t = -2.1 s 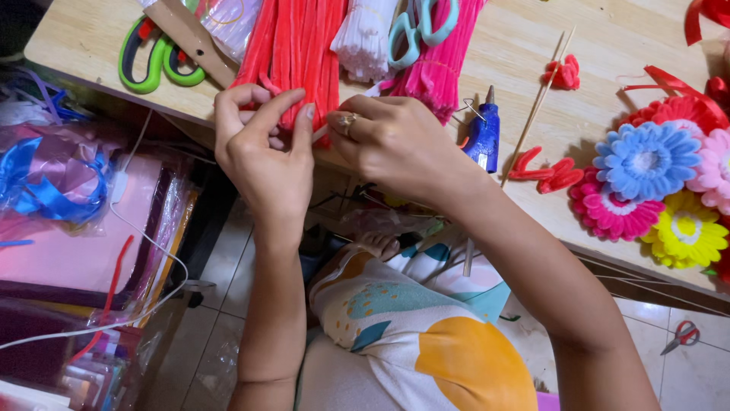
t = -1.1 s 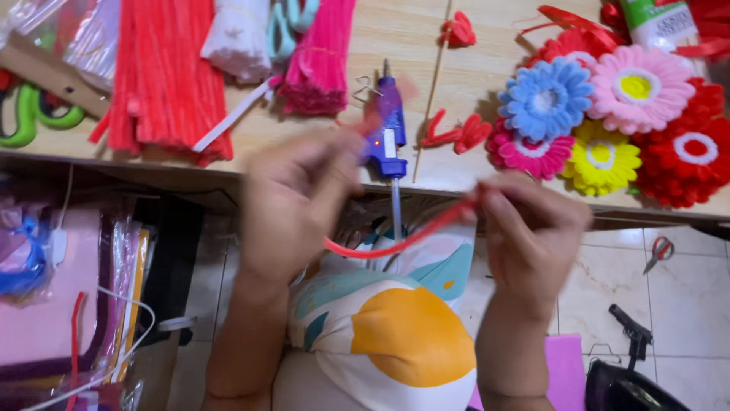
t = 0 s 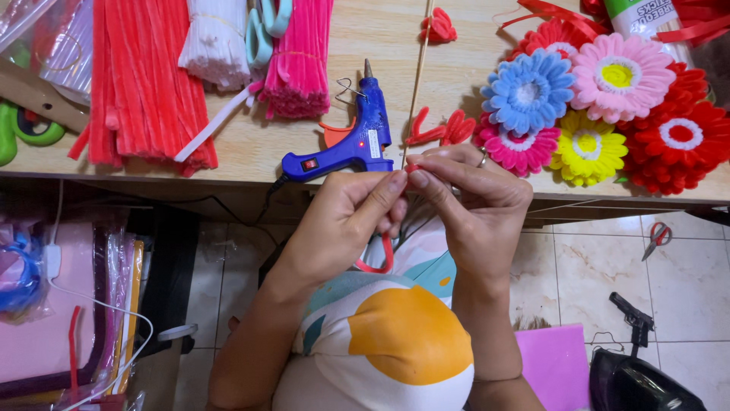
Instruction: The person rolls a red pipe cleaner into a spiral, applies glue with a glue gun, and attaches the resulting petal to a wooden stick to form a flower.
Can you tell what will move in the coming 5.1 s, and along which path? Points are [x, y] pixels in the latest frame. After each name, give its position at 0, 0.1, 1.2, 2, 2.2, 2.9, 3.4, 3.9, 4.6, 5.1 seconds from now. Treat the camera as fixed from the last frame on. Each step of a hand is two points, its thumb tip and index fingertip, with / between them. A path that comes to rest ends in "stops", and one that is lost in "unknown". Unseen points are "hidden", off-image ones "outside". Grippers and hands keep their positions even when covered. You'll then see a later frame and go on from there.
red pipe cleaner: [386, 237] [383, 240] [430, 152] [440, 131] [442, 124] [390, 169] [400, 184] [391, 180] [401, 155] [407, 157]
left hand: [403, 176]/[397, 220] [402, 177]/[399, 213] [403, 183]/[441, 199] [408, 202]/[406, 152] [440, 242]/[436, 197] [393, 182]/[391, 211] [403, 195]/[397, 233] [379, 181]/[378, 169] [387, 194]/[362, 167] [397, 196]/[367, 168]
right hand: [410, 175]/[421, 162] [409, 175]/[419, 159] [483, 35]/[483, 44] [493, 21]/[499, 17] [479, 23]/[471, 23] [407, 167]/[401, 156] [404, 185]/[391, 165] [402, 150]/[400, 142] [435, 115]/[427, 108] [450, 121]/[440, 111]

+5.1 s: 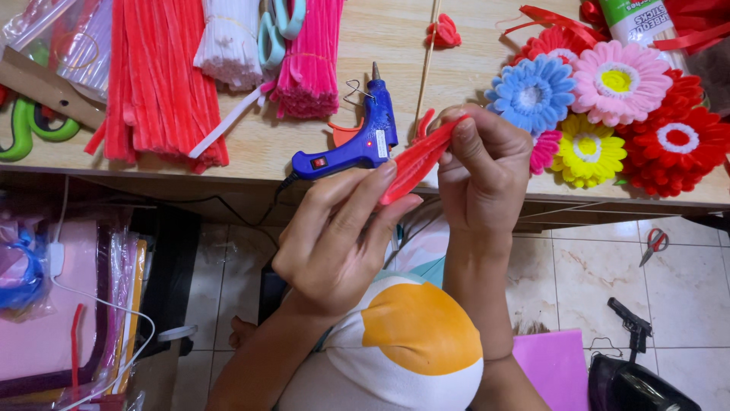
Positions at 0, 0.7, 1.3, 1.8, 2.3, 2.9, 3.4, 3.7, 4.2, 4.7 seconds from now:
red pipe cleaner: [420, 159] [419, 162] [425, 178] [418, 232] [427, 206] [426, 195] [424, 183] [431, 180] [435, 205] [411, 205]
left hand: [411, 196]/[384, 167] [408, 189]/[389, 169] [431, 216]/[413, 185] [403, 194]/[418, 174] [433, 231]/[444, 215] [439, 231]/[448, 218] [446, 228]/[449, 219] [434, 229]/[453, 212] [429, 255]/[440, 220] [402, 216]/[397, 213]
right hand: [461, 124]/[450, 115] [462, 128]/[454, 122] [452, 140]/[437, 140] [412, 186]/[398, 175] [421, 174]/[411, 173] [417, 160]/[404, 161] [417, 142]/[406, 148] [428, 134]/[413, 139] [435, 156]/[420, 166] [416, 165]/[405, 173]

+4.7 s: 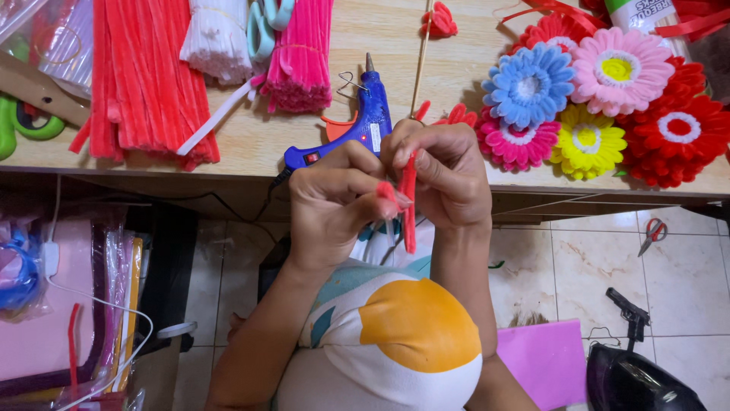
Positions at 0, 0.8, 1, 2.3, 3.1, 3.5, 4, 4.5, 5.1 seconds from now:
red pipe cleaner: [406, 194] [413, 206] [404, 179] [422, 173] [441, 177] [450, 171] [458, 185] [480, 184] [455, 174]
left hand: [397, 206]/[392, 203] [408, 182]/[399, 208] [396, 164]/[381, 123] [422, 185]/[410, 153] [429, 160]/[410, 169] [445, 167]/[420, 169] [456, 154]/[408, 193] [460, 184]/[444, 232] [418, 198]/[428, 187]
right hand: [410, 153]/[399, 162] [411, 172]/[406, 169] [418, 146]/[414, 140] [452, 167]/[451, 158] [456, 194]/[468, 197] [462, 187]/[467, 183] [453, 195]/[462, 196] [467, 194]/[481, 194] [464, 198]/[474, 202]

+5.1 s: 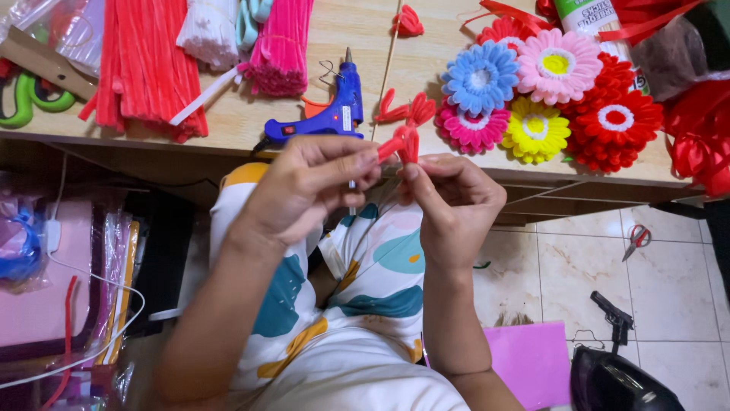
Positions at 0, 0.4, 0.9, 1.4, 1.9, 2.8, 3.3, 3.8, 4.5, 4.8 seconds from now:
red pipe cleaner: [403, 145] [390, 159] [389, 179] [383, 169] [369, 161] [367, 179] [363, 179] [365, 180] [369, 192] [367, 198]
left hand: [370, 163]/[381, 157] [377, 171]/[389, 152] [379, 193]/[378, 182] [387, 185]/[381, 170] [366, 171]/[367, 159] [349, 181]/[354, 162] [352, 190]/[343, 159] [363, 201]/[348, 171] [348, 200]/[354, 180] [353, 203]/[361, 191]
right hand: [411, 167]/[420, 171] [399, 180]/[404, 184] [381, 204]/[390, 204] [382, 187]/[392, 187] [372, 181]/[377, 184] [378, 178]/[384, 173] [379, 173]/[381, 169] [378, 172]/[381, 170] [388, 188]/[371, 173] [375, 199]/[364, 181]

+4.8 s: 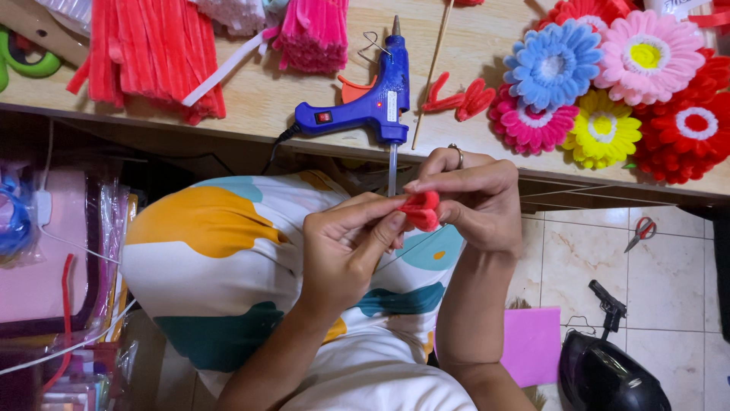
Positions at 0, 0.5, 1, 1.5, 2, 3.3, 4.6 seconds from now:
red pipe cleaner: [420, 211] [424, 210] [430, 209] [416, 172] [413, 178] [395, 204] [407, 222]
left hand: [402, 215]/[411, 201] [406, 214]/[415, 199] [408, 218]/[415, 198] [399, 189]/[400, 176] [406, 208]/[401, 192] [398, 199]/[395, 197] [395, 228]/[395, 216]
right hand: [431, 215]/[415, 189] [427, 205]/[415, 192] [435, 196]/[424, 193] [413, 185]/[384, 184] [410, 193]/[392, 199] [389, 219]/[390, 241] [396, 234]/[404, 256]

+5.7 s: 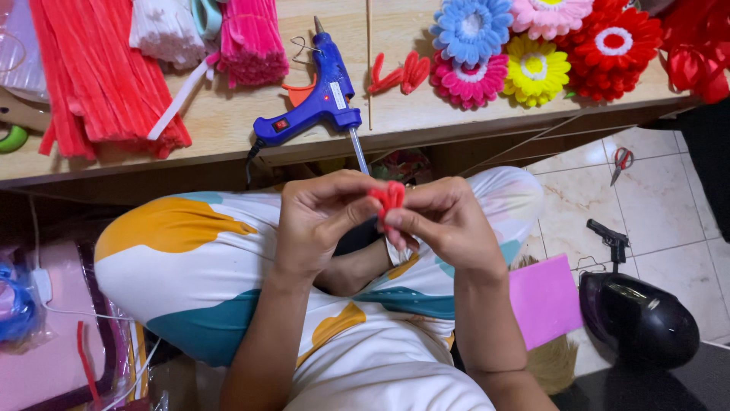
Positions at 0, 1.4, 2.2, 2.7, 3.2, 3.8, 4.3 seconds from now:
red pipe cleaner: [388, 200] [329, 146] [399, 90] [394, 84] [387, 81] [384, 86] [381, 86]
blue hot glue gun: [324, 97] [324, 97] [324, 95] [308, 84] [308, 124] [308, 129] [309, 131]
left hand: [382, 203]/[384, 191] [287, 155]/[302, 142] [319, 165]/[295, 91] [310, 126]/[292, 73] [340, 135]/[305, 129] [344, 140]/[304, 132] [344, 143]/[304, 135]
right hand: [384, 219]/[389, 237] [330, 167]/[341, 140] [407, 77]/[404, 69] [406, 69]/[401, 63] [396, 66]/[388, 60] [391, 72]/[385, 66] [389, 73]/[383, 66]

